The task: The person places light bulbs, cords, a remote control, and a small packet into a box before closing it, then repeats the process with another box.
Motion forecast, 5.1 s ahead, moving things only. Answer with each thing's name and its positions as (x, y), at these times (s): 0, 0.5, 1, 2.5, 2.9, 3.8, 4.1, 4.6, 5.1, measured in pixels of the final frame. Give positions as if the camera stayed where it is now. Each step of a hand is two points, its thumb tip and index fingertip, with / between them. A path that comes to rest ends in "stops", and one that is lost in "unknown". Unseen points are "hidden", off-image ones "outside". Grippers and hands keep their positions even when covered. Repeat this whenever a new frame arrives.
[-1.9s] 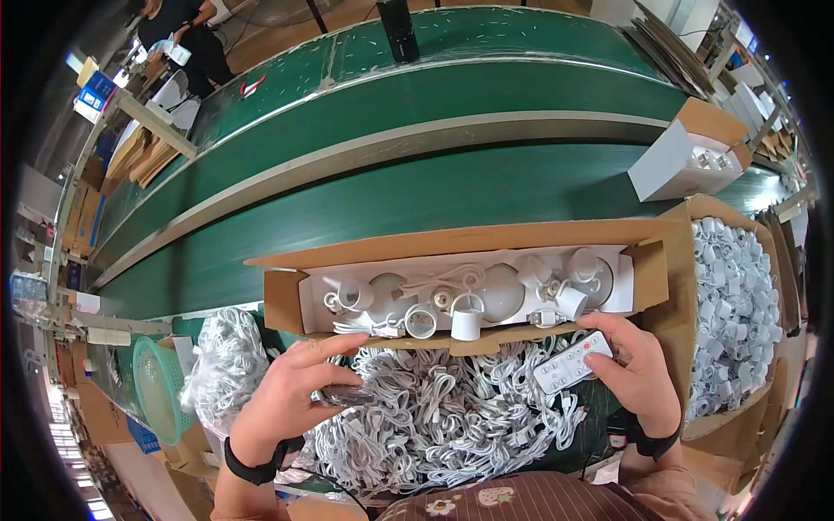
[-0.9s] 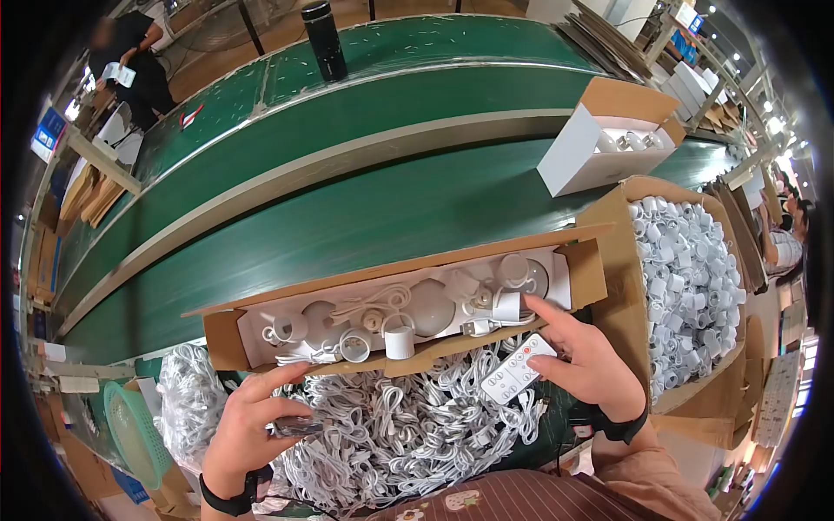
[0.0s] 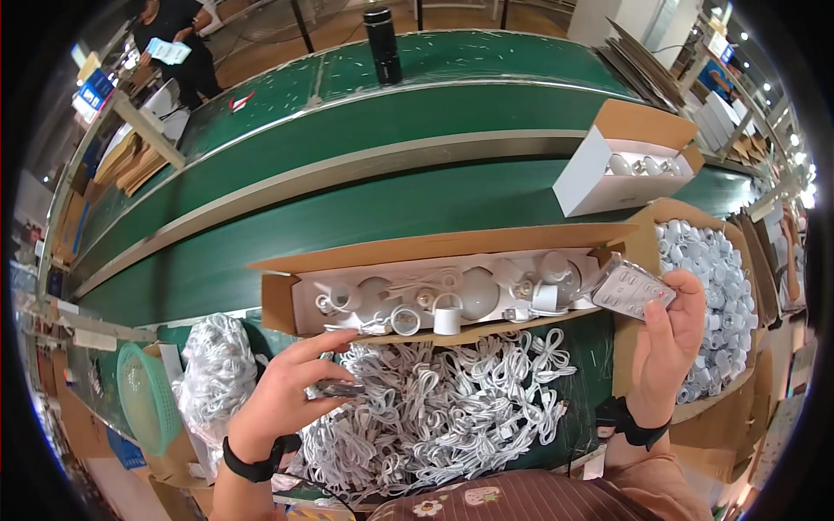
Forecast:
long white cardboard box of bulbs: (446, 287) (443, 270) (443, 270) (319, 211) (296, 219) (286, 235) (280, 238) (267, 243) (251, 247)
white remote control: (633, 290) (473, 311) (506, 264) (295, 209) (295, 209) (295, 209) hidden hidden hidden
remote control in plastic sleeve: (339, 388) (332, 363) (414, 288) (206, 257) (206, 257) (206, 257) hidden hidden hidden
left hand: (344, 401)/(346, 380) (346, 379)/(343, 349) (403, 301)/(411, 249) (213, 243)/(229, 239) (186, 264)/(200, 238) (213, 269)/(221, 232) (244, 244)/(257, 203) (228, 265)/(221, 223) (198, 276)/(194, 239)
right hand: (646, 305)/(663, 271) (533, 298)/(535, 280) (541, 284)/(528, 273) (434, 161)/(428, 148) (424, 125)/(399, 125) (384, 171)/(370, 144) (351, 164)/(345, 160) (319, 202)/(309, 177) (301, 208)/(284, 181)

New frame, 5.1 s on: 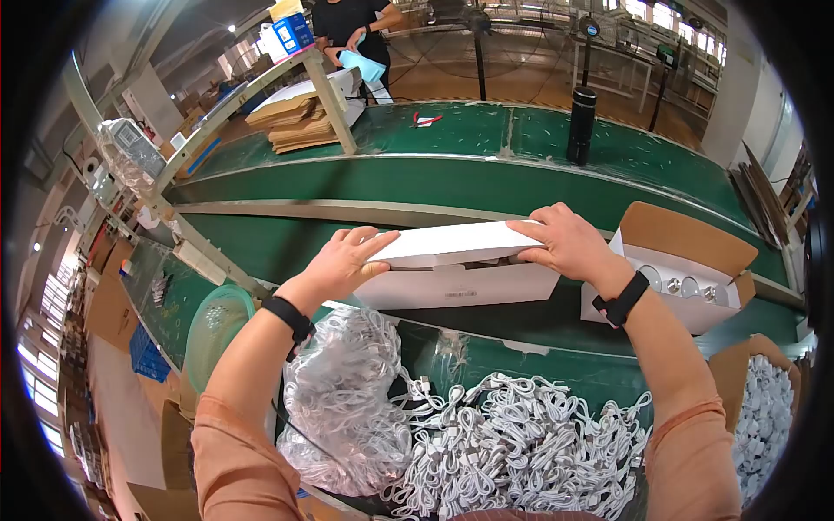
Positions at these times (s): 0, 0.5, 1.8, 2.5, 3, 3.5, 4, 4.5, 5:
long white cardboard box of bulbs: (456, 267) (441, 266) (443, 257) (426, 254) (493, 260) (484, 252) (468, 250) (452, 247) (433, 243)
long white cardboard box of bulbs: (675, 274) (675, 274) (675, 274) (675, 274) (675, 274) (675, 274) (675, 274) (675, 274) (642, 273)
left hand: (384, 268)/(393, 232) (362, 272)/(372, 237) (397, 279)/(414, 237) (401, 265)/(418, 226) (497, 269)/(515, 232) (477, 271)/(492, 233) (452, 266)/(468, 227) (440, 264)/(447, 225) (430, 254)/(430, 223)
right hand: (525, 255)/(515, 224) (506, 248)/(496, 220) (495, 255)/(482, 214) (485, 251)/(465, 212) (577, 263)/(561, 217) (530, 262)/(526, 218) (481, 266)/(481, 271) (469, 254)/(470, 254) (618, 274)/(619, 263)

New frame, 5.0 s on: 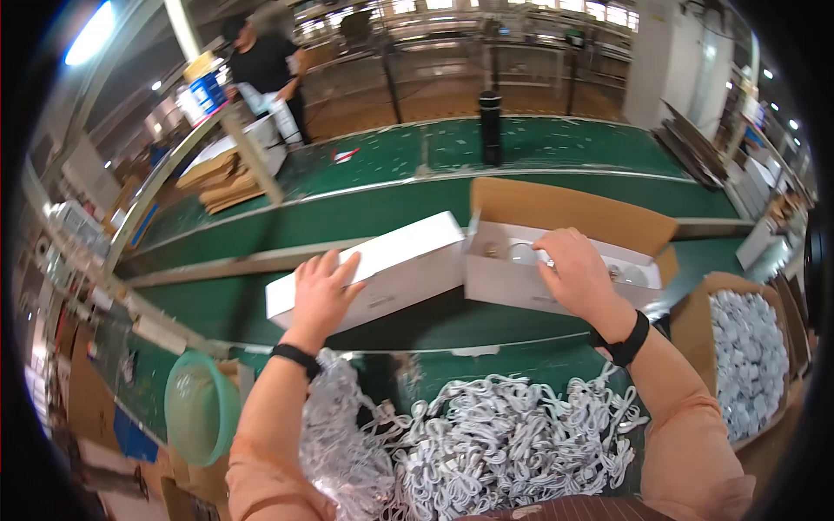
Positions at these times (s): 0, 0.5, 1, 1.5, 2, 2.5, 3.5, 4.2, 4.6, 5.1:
long white cardboard box of bulbs: (369, 274) (383, 281) (274, 330) stops
long white cardboard box of bulbs: (567, 254) (581, 280) (595, 316) (588, 311) stops
coiled white cord: hidden hidden (662, 495) (662, 495) (662, 495) (627, 476) (646, 342) (641, 318) hidden hidden
left hand: (360, 286)/(355, 257) (420, 324)/(395, 280) (482, 318)/(481, 312) (501, 369)/(464, 336) (575, 508)/(597, 476) outside/(506, 507) outside/(474, 505) outside/(471, 506) outside/(464, 501) outside/(464, 501)
right hand: (539, 262)/(538, 251) (601, 307)/(606, 304) (657, 382)/(655, 368) (776, 297)/(769, 289) (721, 471)/(719, 458) (645, 479)/(649, 469) (654, 361)/(653, 341) (651, 322)/(625, 312) (709, 313)/(694, 297) (714, 390)/(718, 348)

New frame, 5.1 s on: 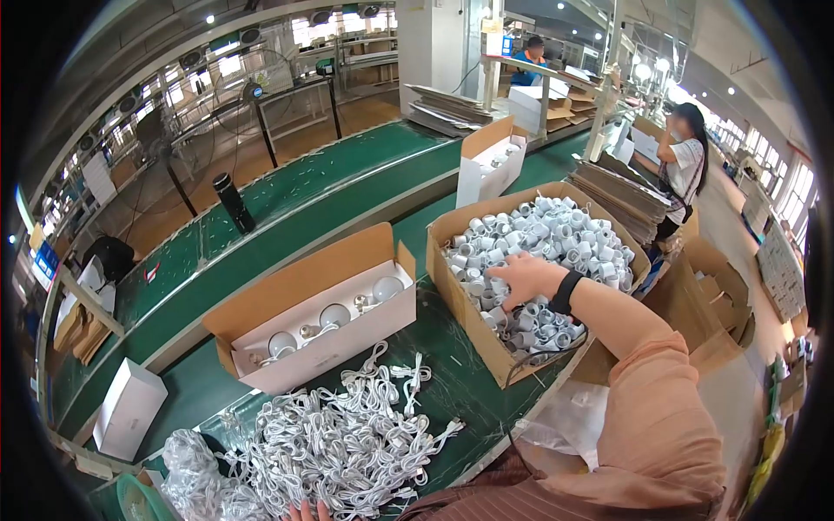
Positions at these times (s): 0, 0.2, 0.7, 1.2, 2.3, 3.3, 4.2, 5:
bunch of white lamp sockets: hidden (499, 287) (536, 243) (415, 245) (299, 325) (299, 325) (299, 325) hidden
right hand: (509, 309)/(493, 272) (505, 305)/(492, 278) (523, 242)/(526, 225) (408, 240)/(405, 232) (351, 280)/(344, 267) (351, 321)/(351, 317) (444, 286)/(434, 280) (377, 328)/(374, 317)

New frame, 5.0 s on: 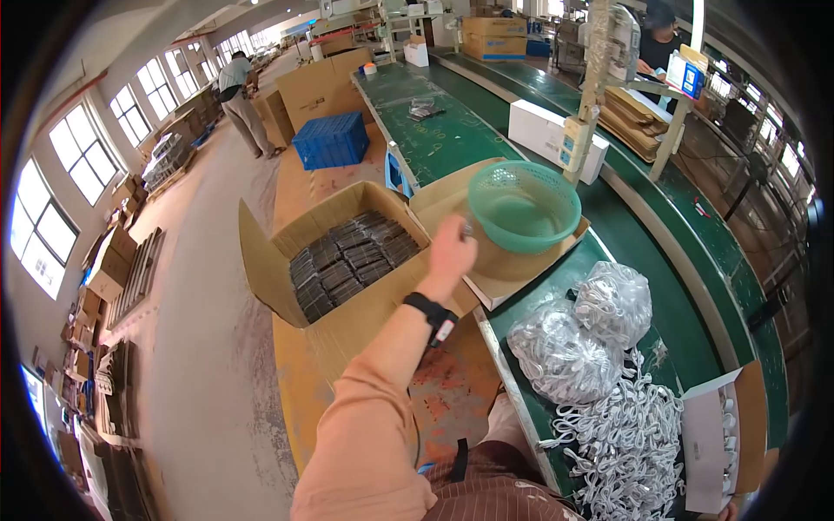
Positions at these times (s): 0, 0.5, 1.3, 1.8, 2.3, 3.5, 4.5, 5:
small wrapped packet: (467, 231) (426, 230) (387, 230) hidden hidden hidden hidden hidden
stack of wrapped remote controls: hidden hidden (377, 223) (352, 228) (482, 231) (691, 287) (702, 274) (680, 258)
left hand: (463, 238)/(462, 227) (338, 272)/(334, 272) (390, 243)/(382, 223) (362, 234)/(346, 229) (465, 229)/(491, 229) (682, 257)/(697, 274) (683, 248)/(703, 260) (669, 239)/(684, 250)
right hand: (727, 507)/(730, 502) (737, 484)/(739, 482) (723, 489)/(726, 486) (717, 492)/(720, 489) (667, 385)/(671, 365) (732, 315)/(727, 312) (704, 300)/(701, 299) (679, 288)/(677, 286)

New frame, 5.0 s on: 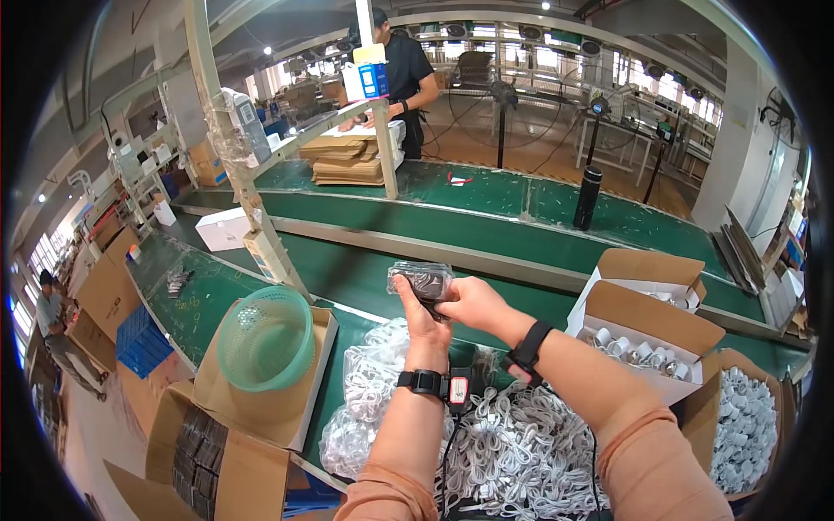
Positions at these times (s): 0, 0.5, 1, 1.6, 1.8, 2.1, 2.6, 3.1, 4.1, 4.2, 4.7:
stack of wrapped remote controls: (420, 281) (411, 283) (437, 280) (410, 290) (407, 297) (429, 312) (442, 338) (458, 356) (543, 396) (548, 399) (479, 419)
pair of wrapped white remotes: hidden hidden hidden (491, 262) (601, 290) (650, 344) (668, 348) (652, 346) (658, 347) (658, 347) hidden
left hand: (389, 278)/(421, 267) (375, 284)/(410, 267) (396, 280)/(432, 262) (381, 279)/(403, 276) (378, 285)/(400, 280) (397, 299)/(419, 292) (411, 326)/(438, 312) (431, 340)/(454, 326) (515, 375)/(537, 373) (523, 379)/(542, 373) (477, 413)/(461, 381)
right hand: (438, 310)/(440, 305) (435, 312)/(441, 289) (450, 296)/(461, 284) (494, 282)/(501, 240) (601, 310)/(601, 280) (645, 361)/(646, 340) (681, 361)/(682, 340) (644, 356)/(652, 334) (564, 417)/(573, 379) (549, 424)/(560, 383) (623, 350)/(619, 334)

